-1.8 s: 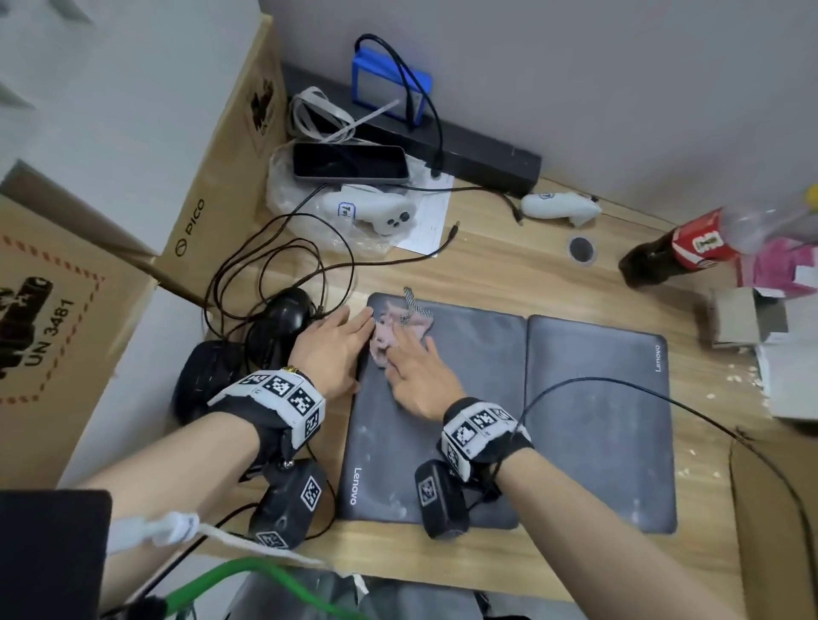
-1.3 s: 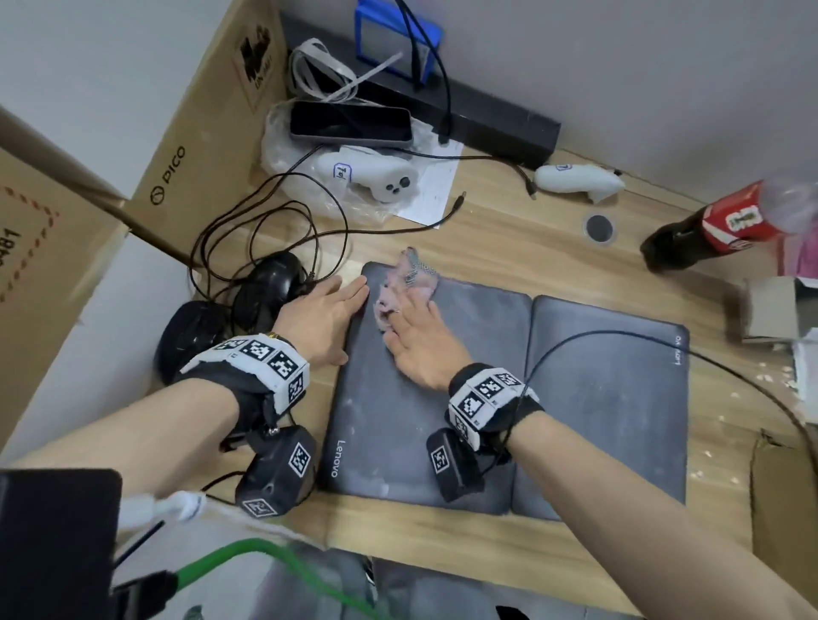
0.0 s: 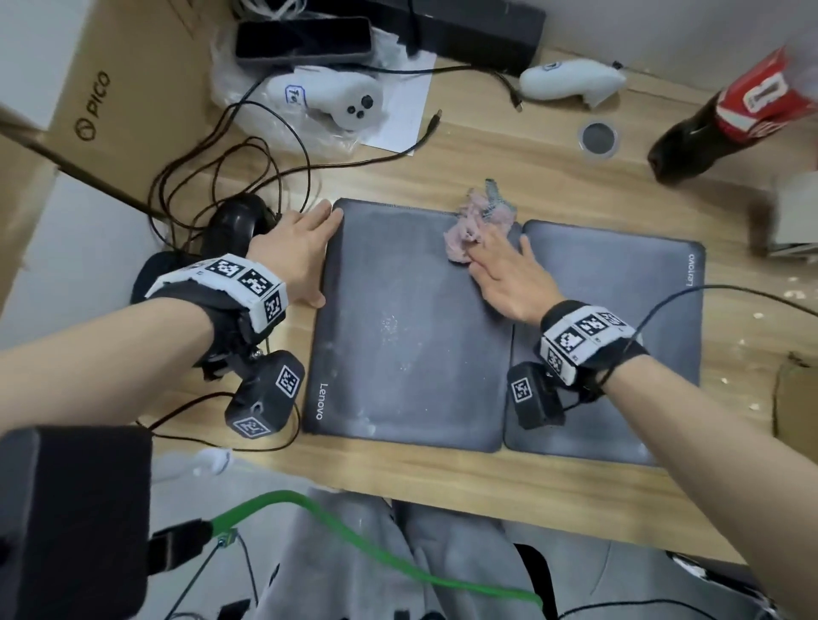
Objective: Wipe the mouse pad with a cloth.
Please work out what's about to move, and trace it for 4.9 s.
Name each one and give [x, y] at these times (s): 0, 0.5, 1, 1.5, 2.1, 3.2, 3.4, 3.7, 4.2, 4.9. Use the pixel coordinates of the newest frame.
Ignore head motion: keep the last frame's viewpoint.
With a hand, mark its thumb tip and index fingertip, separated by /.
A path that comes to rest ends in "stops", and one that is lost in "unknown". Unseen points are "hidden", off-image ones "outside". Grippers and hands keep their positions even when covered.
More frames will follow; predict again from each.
pink patterned cloth: [478, 222] [370, 245] [496, 292] [491, 278] [436, 274] [339, 329] [345, 293] [344, 278] [332, 387] [345, 385]
left hand: [317, 312]/[333, 214] [316, 311]/[333, 213] [319, 305]/[332, 213] [319, 307]/[357, 206] [317, 302]/[354, 202] [320, 259]/[358, 207] [333, 255]/[359, 210] [334, 241]/[361, 201] [352, 283]/[357, 209] [351, 283]/[354, 228]
right hand: [472, 261]/[462, 244] [369, 289]/[366, 284] [474, 321]/[471, 314] [463, 312]/[463, 319] [417, 297]/[415, 283] [338, 374]/[315, 353] [338, 342]/[336, 333] [329, 312]/[327, 295] [317, 441]/[320, 433] [317, 445]/[326, 421]

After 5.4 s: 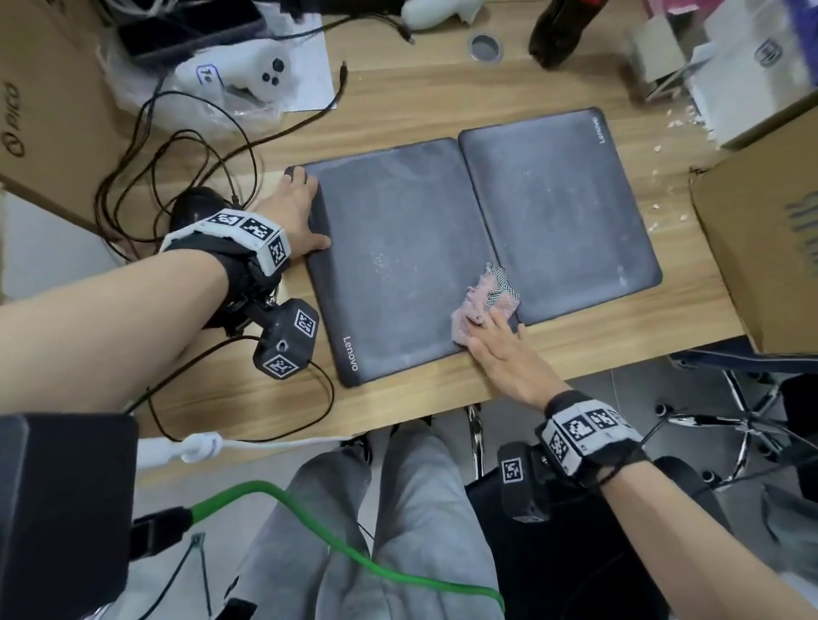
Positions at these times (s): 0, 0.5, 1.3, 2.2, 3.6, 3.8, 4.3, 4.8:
pink patterned cloth: [484, 302] [421, 311] [451, 166] [448, 264] [461, 225] [429, 245] [430, 299] [370, 336]
left hand: [328, 241]/[310, 193] [327, 244]/[310, 194] [328, 241]/[309, 177] [329, 243]/[308, 187] [327, 244]/[310, 187] [328, 243]/[309, 179] stops
right hand: [467, 338]/[455, 320] [412, 351]/[398, 333] [424, 190]/[422, 180] [453, 272]/[455, 254] [462, 229]/[460, 221] [432, 245]/[437, 241] [435, 305]/[430, 299] [388, 349]/[375, 342]

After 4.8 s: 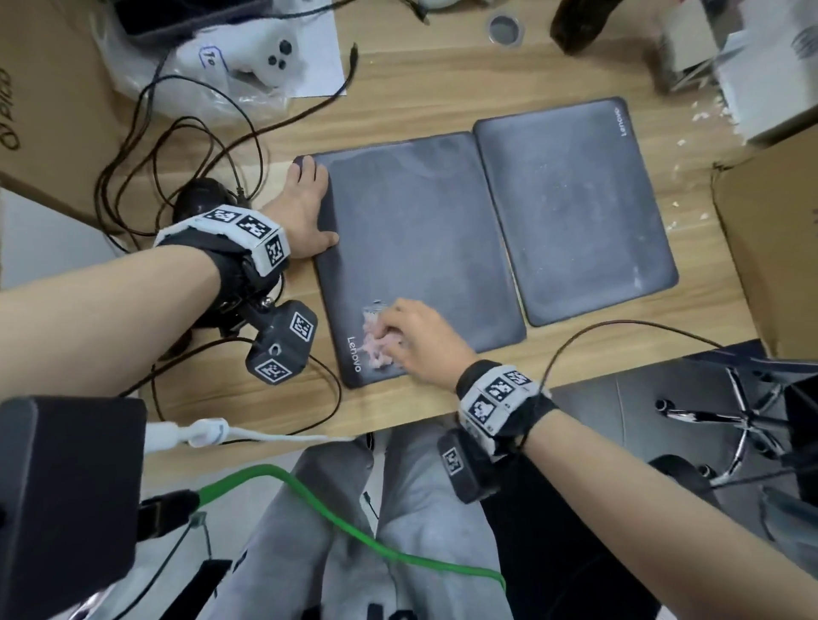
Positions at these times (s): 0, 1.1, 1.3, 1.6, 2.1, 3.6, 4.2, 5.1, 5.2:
pink patterned cloth: [377, 336] [370, 352] [400, 343] [470, 316] [441, 187] [342, 184] [413, 167] [333, 270] [332, 278]
right hand: [396, 349]/[383, 342] [383, 360]/[374, 357] [400, 353]/[394, 346] [467, 312]/[471, 308] [450, 181]/[449, 181] [352, 180]/[347, 181] [427, 162]/[413, 162] [345, 262]/[339, 262] [337, 271]/[333, 272]

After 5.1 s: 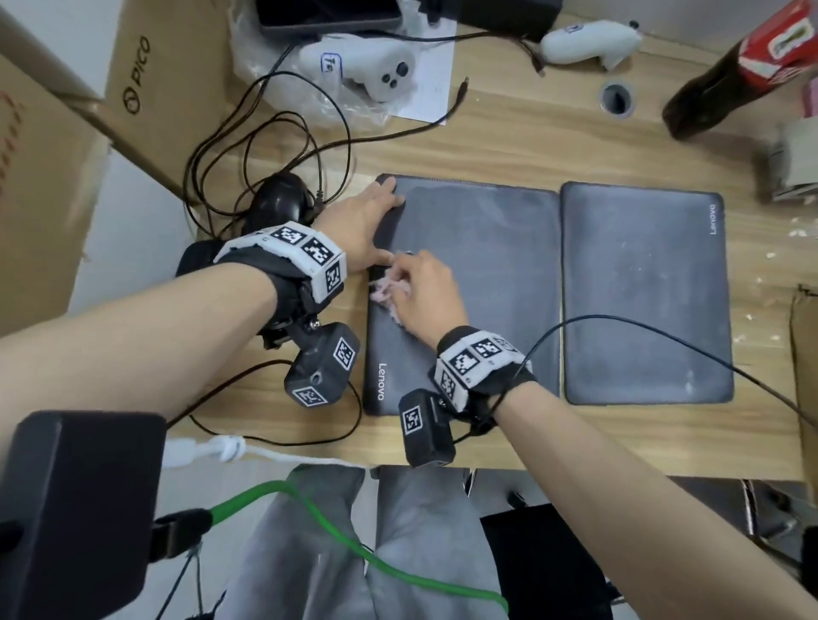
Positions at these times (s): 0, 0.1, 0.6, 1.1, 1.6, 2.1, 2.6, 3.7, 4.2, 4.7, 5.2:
pink patterned cloth: [386, 293] [383, 300] [378, 352] [450, 400] [432, 385] [534, 387] [526, 298] [456, 193] [502, 199] [445, 193] [388, 197]
left hand: [393, 257]/[398, 192] [388, 256]/[397, 190] [388, 259]/[398, 193] [389, 255]/[410, 202] [389, 257]/[405, 216] [388, 254]/[407, 219] [387, 252]/[403, 218] [392, 267]/[369, 184] stops
right hand: [400, 288]/[394, 287] [390, 295]/[386, 294] [390, 348]/[380, 350] [455, 393]/[451, 396] [442, 384]/[440, 384] [534, 380]/[538, 379] [538, 299]/[534, 293] [467, 182]/[465, 183] [504, 186]/[508, 191] [436, 176]/[451, 182] [385, 179]/[394, 179]

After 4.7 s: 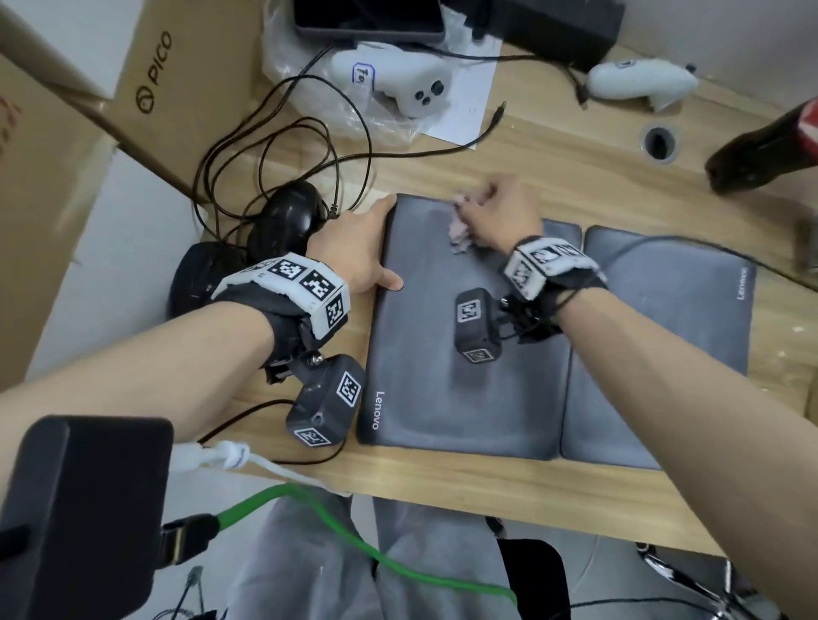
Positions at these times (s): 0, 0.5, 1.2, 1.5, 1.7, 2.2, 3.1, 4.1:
pink patterned cloth: [463, 222] [403, 219] [532, 251] [441, 221] [516, 233] [519, 288] [450, 332] [481, 346]
left hand: [401, 286]/[389, 195] [399, 285]/[386, 198] [403, 284]/[390, 196] [403, 284]/[390, 196] [402, 282]/[387, 202] [401, 280]/[397, 204] [396, 277]/[406, 229] [395, 286]/[390, 215]
right hand: [456, 204]/[471, 213] [403, 200]/[412, 201] [530, 231]/[546, 236] [449, 203]/[468, 215] [528, 209]/[533, 225] [531, 281]/[528, 280] [462, 325]/[469, 330] [479, 349]/[486, 343]

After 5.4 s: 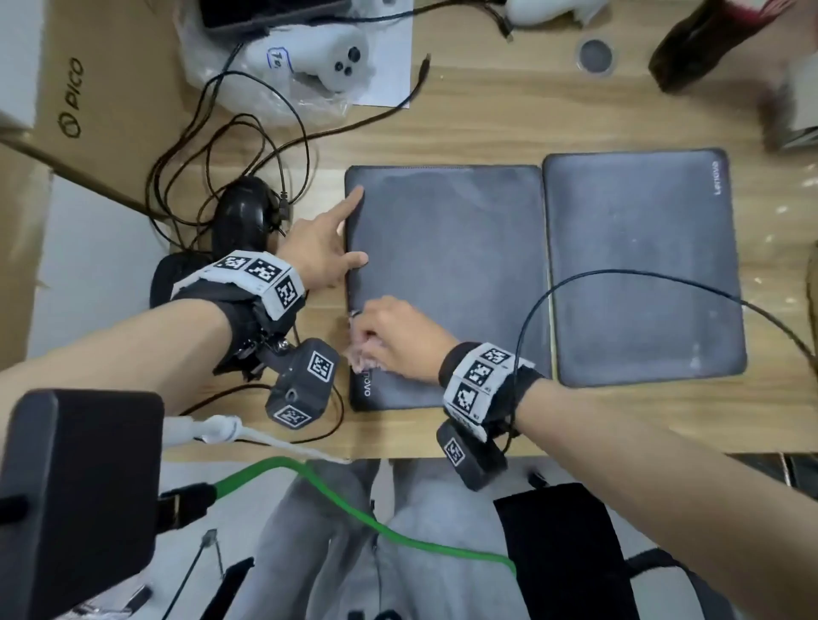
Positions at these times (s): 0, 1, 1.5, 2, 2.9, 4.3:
pink patterned cloth: [362, 352] [510, 330] [466, 370] [491, 275] [380, 363] [577, 361]
left hand: [365, 256]/[357, 187] [363, 299]/[364, 229] [365, 311]/[362, 232] [367, 310]/[359, 223] [366, 310]/[360, 224] [550, 263]/[534, 262]
right hand: [372, 341]/[370, 341] [506, 346]/[504, 330] [459, 381]/[463, 366] [494, 283]/[498, 276] [391, 365]/[387, 362] [573, 366]/[576, 358]

